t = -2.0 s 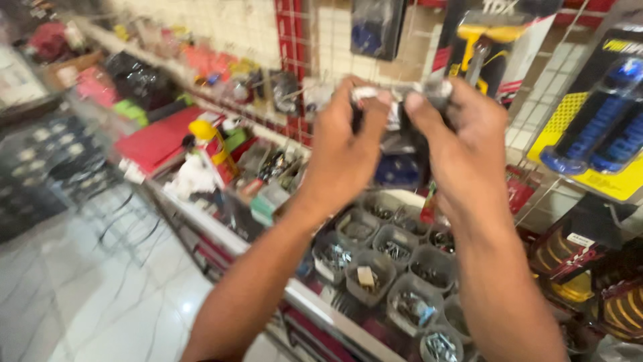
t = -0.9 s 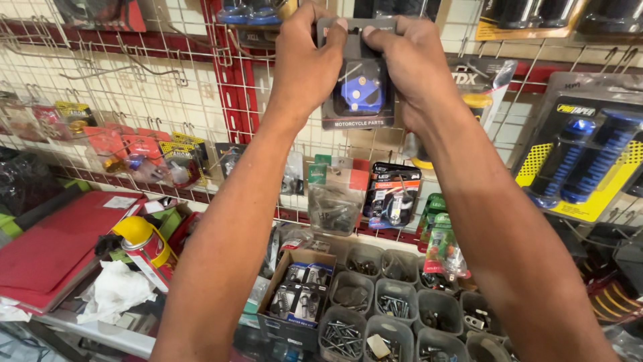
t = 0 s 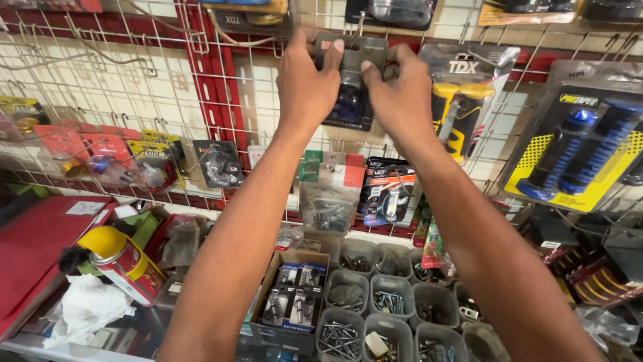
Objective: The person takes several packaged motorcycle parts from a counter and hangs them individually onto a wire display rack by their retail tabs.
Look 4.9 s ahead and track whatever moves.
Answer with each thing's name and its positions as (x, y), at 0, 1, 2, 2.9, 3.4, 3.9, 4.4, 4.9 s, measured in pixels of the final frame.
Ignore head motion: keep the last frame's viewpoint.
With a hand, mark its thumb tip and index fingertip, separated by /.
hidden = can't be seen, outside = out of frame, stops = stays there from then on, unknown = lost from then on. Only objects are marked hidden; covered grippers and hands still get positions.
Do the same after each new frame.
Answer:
left hand: (339, 45)/(324, 40) (328, 69)/(321, 50) (313, 173)/(289, 133) outside outside unknown
right hand: (366, 65)/(374, 66) (373, 84)/(382, 55) (366, 169)/(370, 133) outside outside unknown

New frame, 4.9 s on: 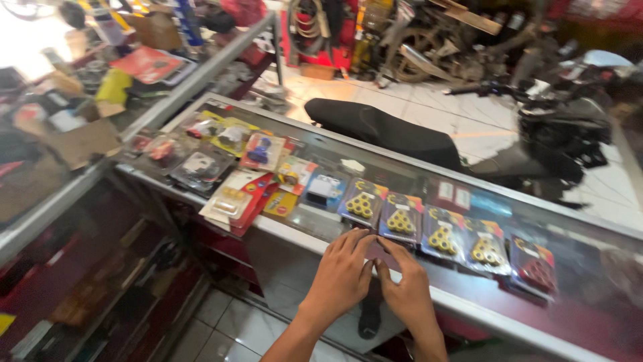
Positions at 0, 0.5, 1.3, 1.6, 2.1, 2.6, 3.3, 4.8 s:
yellow Panom pack with red part: (204, 126) (204, 126) (204, 126) (204, 126) (204, 126) (204, 126) (213, 126) (182, 113)
left hand: (370, 264)/(372, 235) (296, 270)/(287, 243) (159, 249)/(152, 225) (148, 222)/(142, 197) (142, 163)/(137, 137) (156, 104)/(154, 85) (221, 126)/(212, 128) (168, 119)/(179, 114)
right hand: (378, 260)/(381, 236) (307, 270)/(302, 245) (170, 246)/(172, 222) (162, 226)/(165, 202) (153, 155)/(156, 133) (174, 107)/(182, 91) (209, 132)/(213, 115) (183, 127)/(207, 111)

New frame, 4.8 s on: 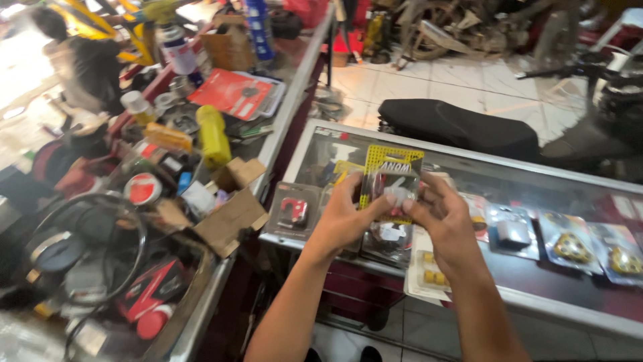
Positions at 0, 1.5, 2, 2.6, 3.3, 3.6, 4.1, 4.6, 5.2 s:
yellow Panom pack with red part: (391, 181) outside outside outside hidden hidden hidden hidden hidden
left hand: (393, 197)/(385, 182) outside outside outside unknown
right hand: (406, 203)/(411, 172) outside outside outside unknown

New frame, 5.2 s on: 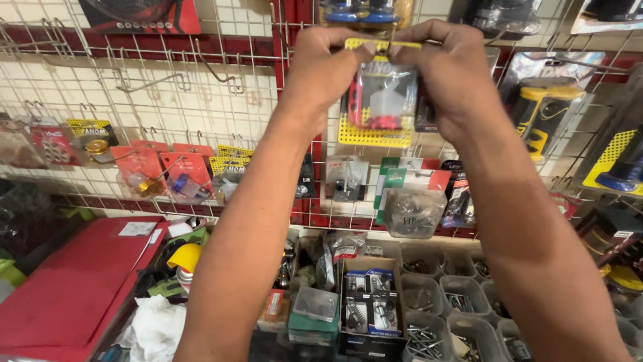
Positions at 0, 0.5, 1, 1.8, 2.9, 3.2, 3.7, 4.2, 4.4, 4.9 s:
yellow Panom pack with red part: (380, 94) (377, 88) (376, 83) (375, 80) (378, 80) (379, 78) (376, 82) stops
TDX pack of blue handlebar grips: (364, 13) (364, 13) (364, 13) (364, 13) (364, 46) (364, 53) (353, 48) hidden hidden hidden
left hand: (371, 48)/(379, 44) (373, 58)/(368, 54) (372, 55)/(367, 65) (371, 56)/(354, 71) (368, 105)/(345, 95) (356, 50)/(350, 64) (352, 38)/(349, 58) (335, 36)/(332, 42) (334, 34)/(333, 41) (340, 32)/(341, 41)
right hand: (394, 54)/(396, 44) (391, 88)/(401, 51) (368, 120)/(380, 62) (370, 122)/(381, 65) (375, 161)/(389, 94) (376, 139)/(391, 75) (362, 133)/(369, 67) (378, 117)/(369, 73) (380, 118)/(371, 71) (381, 121)/(368, 63)

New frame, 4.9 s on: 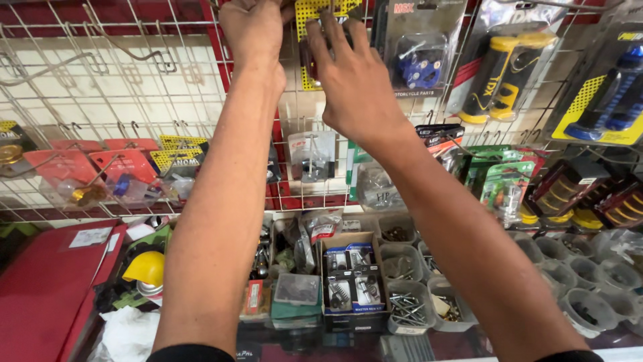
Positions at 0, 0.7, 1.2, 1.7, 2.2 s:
TDX pack of blue handlebar grips: hidden hidden (307, 3) (303, 3) (286, 1)

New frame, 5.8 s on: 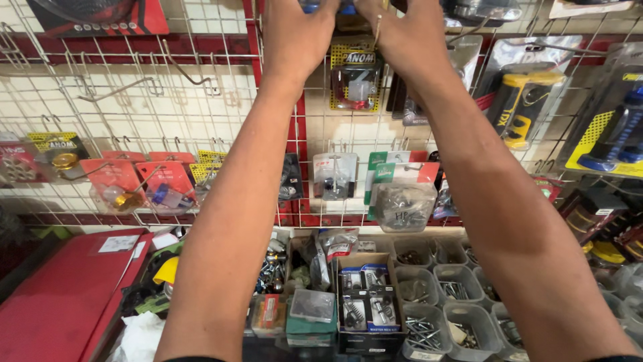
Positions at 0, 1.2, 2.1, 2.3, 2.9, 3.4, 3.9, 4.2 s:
left hand: outside (314, 284)/(284, 242) outside unknown
right hand: outside (337, 280)/(311, 237) outside unknown

